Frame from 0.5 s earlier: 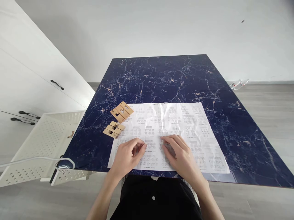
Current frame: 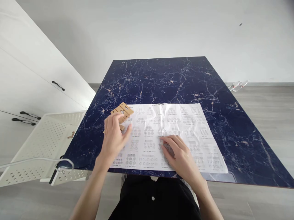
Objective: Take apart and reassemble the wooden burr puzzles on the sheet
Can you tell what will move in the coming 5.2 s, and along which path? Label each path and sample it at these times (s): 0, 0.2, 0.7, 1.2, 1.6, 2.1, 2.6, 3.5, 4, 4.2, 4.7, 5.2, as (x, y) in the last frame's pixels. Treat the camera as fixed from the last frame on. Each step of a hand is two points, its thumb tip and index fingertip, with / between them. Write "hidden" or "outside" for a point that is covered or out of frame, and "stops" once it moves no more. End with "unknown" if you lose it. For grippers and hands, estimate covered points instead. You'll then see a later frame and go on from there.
flat slotted wooden piece marked 3: (117, 114) (117, 116) (120, 112) (124, 110) (126, 107) (134, 113) (151, 134) (144, 134) (145, 131) (157, 136) (159, 141) (156, 143)
flat wooden piece with C-shaped notch: (123, 111) (122, 112) (125, 109) (128, 107) (130, 106) (139, 112) (156, 134) (155, 131) stops
flat slotted wooden piece marked 2: (127, 109) (127, 109) (131, 107) (133, 105) (136, 106) (145, 112) (163, 132) (168, 136) (171, 133) (171, 133) (169, 135) (164, 136)
left hand: (130, 125)/(125, 116) (123, 120)/(114, 107) (127, 118)/(118, 103) (138, 115)/(129, 97) (140, 113)/(132, 98) (147, 121)/(141, 104) (165, 146)/(160, 121) (144, 139)/(140, 137) (145, 139)/(143, 145) (151, 142)/(152, 152) (155, 146)/(158, 153) (153, 145)/(156, 153)
right hand: (164, 146)/(159, 140) (164, 146)/(159, 140) (164, 146)/(159, 140) (164, 146)/(159, 140) (165, 146)/(159, 140) (165, 145)/(159, 140) (166, 143)/(163, 136) (167, 141)/(170, 138) (172, 139)/(171, 140) (174, 141)/(170, 137) (171, 144)/(166, 135) (169, 147)/(164, 130)

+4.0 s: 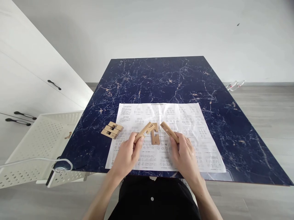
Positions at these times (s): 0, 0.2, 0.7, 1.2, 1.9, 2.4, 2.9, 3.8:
flat slotted wooden piece marked 3: (143, 132) (156, 137) (158, 142) (155, 143) (158, 140) (157, 140) (156, 139) (144, 131)
flat slotted wooden piece marked 2: (170, 133) (170, 133) (167, 135) (163, 136) (153, 143) (154, 147) (153, 145) (142, 138)
left hand: (144, 139)/(142, 145) (150, 143)/(151, 152) (154, 146)/(157, 154) (152, 145)/(155, 153) (153, 144)/(155, 154) (153, 147)/(156, 156) (152, 146)/(154, 157) (141, 140)/(143, 151)
right hand: (171, 139)/(170, 140) (173, 141)/(169, 137) (170, 144)/(165, 135) (168, 147)/(163, 131) (162, 153)/(152, 141) (164, 154)/(159, 155) (161, 153)/(159, 150) (154, 139)/(160, 139)

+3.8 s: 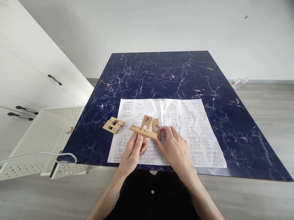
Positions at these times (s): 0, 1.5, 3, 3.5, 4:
flat slotted wooden piece marked 3: (146, 126) (141, 137) (144, 136) stops
flat wooden piece with C-shaped notch: (157, 129) (164, 135) (154, 139) stops
flat slotted wooden piece marked 2: (144, 133) (148, 139) (149, 140) stops
left hand: (143, 135)/(144, 145) (154, 141)/(154, 151) (154, 142)/(147, 155) (154, 143)/(157, 151) (156, 145)/(150, 155)
right hand: (156, 134)/(161, 134) (166, 146)/(172, 166) (156, 149)/(161, 172) stops

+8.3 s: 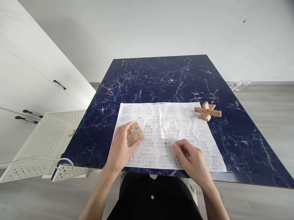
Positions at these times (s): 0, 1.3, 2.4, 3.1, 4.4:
notched wooden bar marked 1: (134, 134) (139, 140) (152, 142) (141, 132) (130, 133)
notched wooden bar marked 2: (137, 132) (149, 142) stops
notched wooden bar marked 3: (140, 130) (156, 142) (178, 139) (176, 140) (175, 140)
left hand: (141, 140)/(135, 123) (140, 145)/(141, 133) (163, 153)/(159, 133) (142, 135)/(142, 123) (132, 131)/(140, 130)
right hand: (173, 145)/(175, 153) (159, 150)/(157, 145) (179, 144)/(175, 142) (176, 144)/(173, 142) (174, 144)/(172, 143)

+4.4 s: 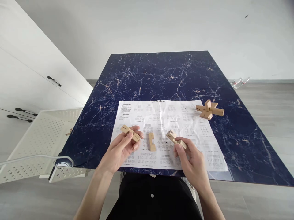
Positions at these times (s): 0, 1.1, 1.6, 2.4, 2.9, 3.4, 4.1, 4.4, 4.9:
notched wooden bar marked 1: (130, 133) (134, 132) (139, 135) (141, 140) (149, 141) (153, 148) (155, 150) (154, 150) (152, 150)
notched wooden bar marked 3: (176, 140) (176, 140) (171, 139) (161, 140) (151, 147) (152, 147) (152, 144) (152, 145) (150, 146)
left hand: (132, 131)/(140, 129) (137, 135)/(143, 126) (139, 139)/(146, 135) (146, 140)/(149, 134) (158, 153)/(155, 136) (162, 160)/(157, 139) (163, 166)/(158, 139) (161, 166)/(157, 139) (158, 166)/(153, 141)
right hand: (176, 144)/(173, 142) (176, 145)/(175, 141) (176, 145)/(171, 137) (168, 143)/(161, 139) (157, 149)/(155, 143) (158, 148)/(158, 145) (160, 141)/(158, 146) (159, 141)/(158, 147) (156, 142)/(155, 147)

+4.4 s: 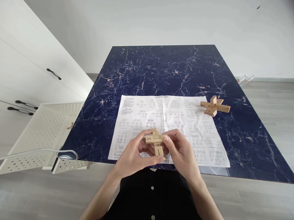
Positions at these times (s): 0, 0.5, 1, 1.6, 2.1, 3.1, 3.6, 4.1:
notched wooden bar marked 1: (158, 144) (155, 144) (136, 136) (138, 138) (134, 139) (144, 148) (147, 149) (145, 152)
notched wooden bar marked 2: hidden hidden (153, 137) (148, 139) (139, 142) (144, 149) (142, 151) (142, 153)
notched wooden bar marked 3: (155, 139) (153, 140) (134, 131) (137, 133) (132, 133) (144, 143) (146, 144) (143, 149)
left hand: (165, 160)/(160, 134) (161, 160)/(156, 135) (143, 146)/(135, 127) (144, 148)/(136, 127) (141, 152)/(133, 129) (150, 159)/(146, 135) (151, 161)/(149, 137) (150, 166)/(148, 140)
right hand: (162, 136)/(162, 141) (159, 136)/(158, 142) (150, 146)/(154, 134) (154, 141)/(149, 131) (140, 151)/(141, 144) (148, 149)/(153, 139) (146, 152)/(148, 138) (150, 147)/(149, 155)

